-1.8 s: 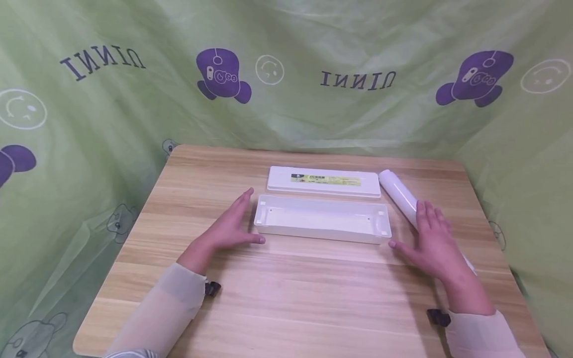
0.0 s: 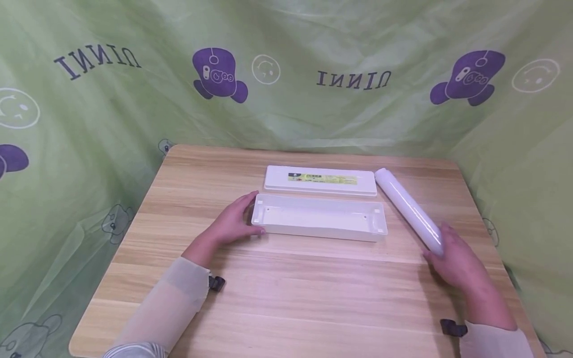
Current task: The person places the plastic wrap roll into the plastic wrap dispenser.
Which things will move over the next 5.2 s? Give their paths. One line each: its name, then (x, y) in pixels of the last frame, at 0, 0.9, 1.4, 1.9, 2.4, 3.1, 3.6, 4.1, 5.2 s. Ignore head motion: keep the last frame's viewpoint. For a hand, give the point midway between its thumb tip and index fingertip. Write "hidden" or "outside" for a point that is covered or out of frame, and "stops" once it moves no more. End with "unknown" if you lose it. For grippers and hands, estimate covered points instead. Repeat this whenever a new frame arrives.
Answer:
plastic wrap roll: (412, 211) (413, 212) (415, 213) (415, 213) (419, 210) (417, 208) (413, 206) (409, 205) (400, 202)
right hand: (436, 237) (435, 237) (436, 237) (438, 237) (442, 235) (440, 232) (435, 230) (432, 229) (425, 227)

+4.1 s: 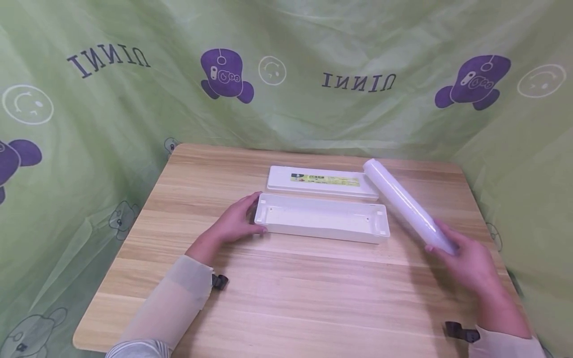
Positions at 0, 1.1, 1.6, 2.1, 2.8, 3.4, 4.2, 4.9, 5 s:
plastic wrap roll: (411, 207) (403, 204) (398, 203) (390, 203) (379, 204) (370, 206) (362, 206) (355, 208) (353, 209)
right hand: (435, 231) (427, 229) (423, 228) (418, 227) (409, 227) (401, 227) (392, 226) (386, 226) (385, 226)

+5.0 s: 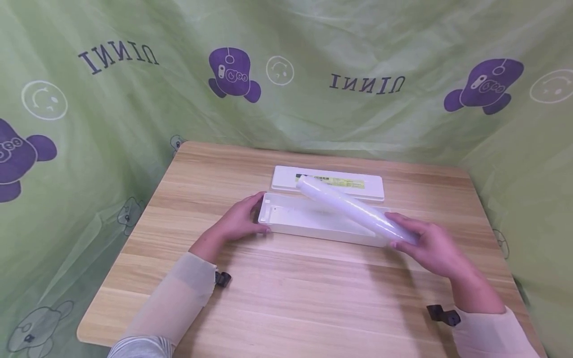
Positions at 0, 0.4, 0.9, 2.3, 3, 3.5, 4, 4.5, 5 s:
plastic wrap roll: (358, 211) (353, 213) (345, 214) (330, 216) (324, 216) stops
right hand: (390, 230) (386, 230) (380, 229) (364, 226) (358, 226) (356, 225) stops

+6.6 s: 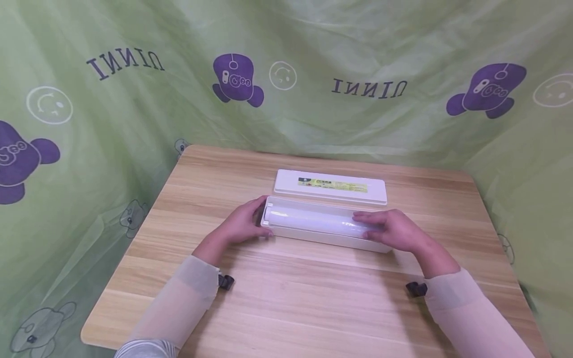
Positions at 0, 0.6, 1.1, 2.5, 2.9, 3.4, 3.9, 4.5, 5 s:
right hand: (359, 229) (366, 226) (369, 225) (386, 222) (390, 222) (391, 223) (390, 224) (389, 228) (387, 229)

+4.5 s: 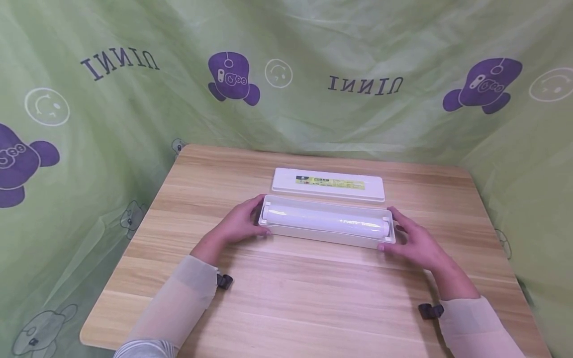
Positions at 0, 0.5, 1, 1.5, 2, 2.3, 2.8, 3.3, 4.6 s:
left hand: (270, 214) (270, 214) (269, 213) (263, 212) (260, 209) (260, 206) (260, 202) (261, 198) (261, 192)

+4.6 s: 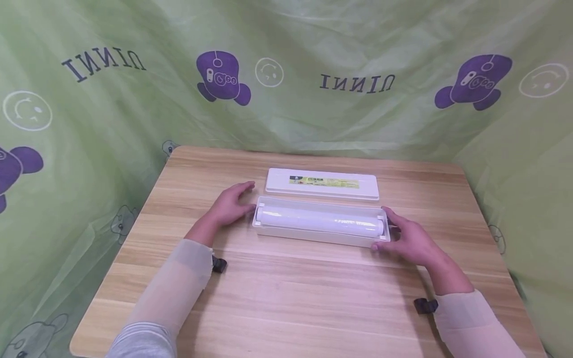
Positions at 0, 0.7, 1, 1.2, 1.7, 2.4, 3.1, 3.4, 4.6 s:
left hand: (254, 193) (256, 190) (256, 188) (257, 187) (262, 184) (264, 180) (267, 179) (269, 179) (273, 180)

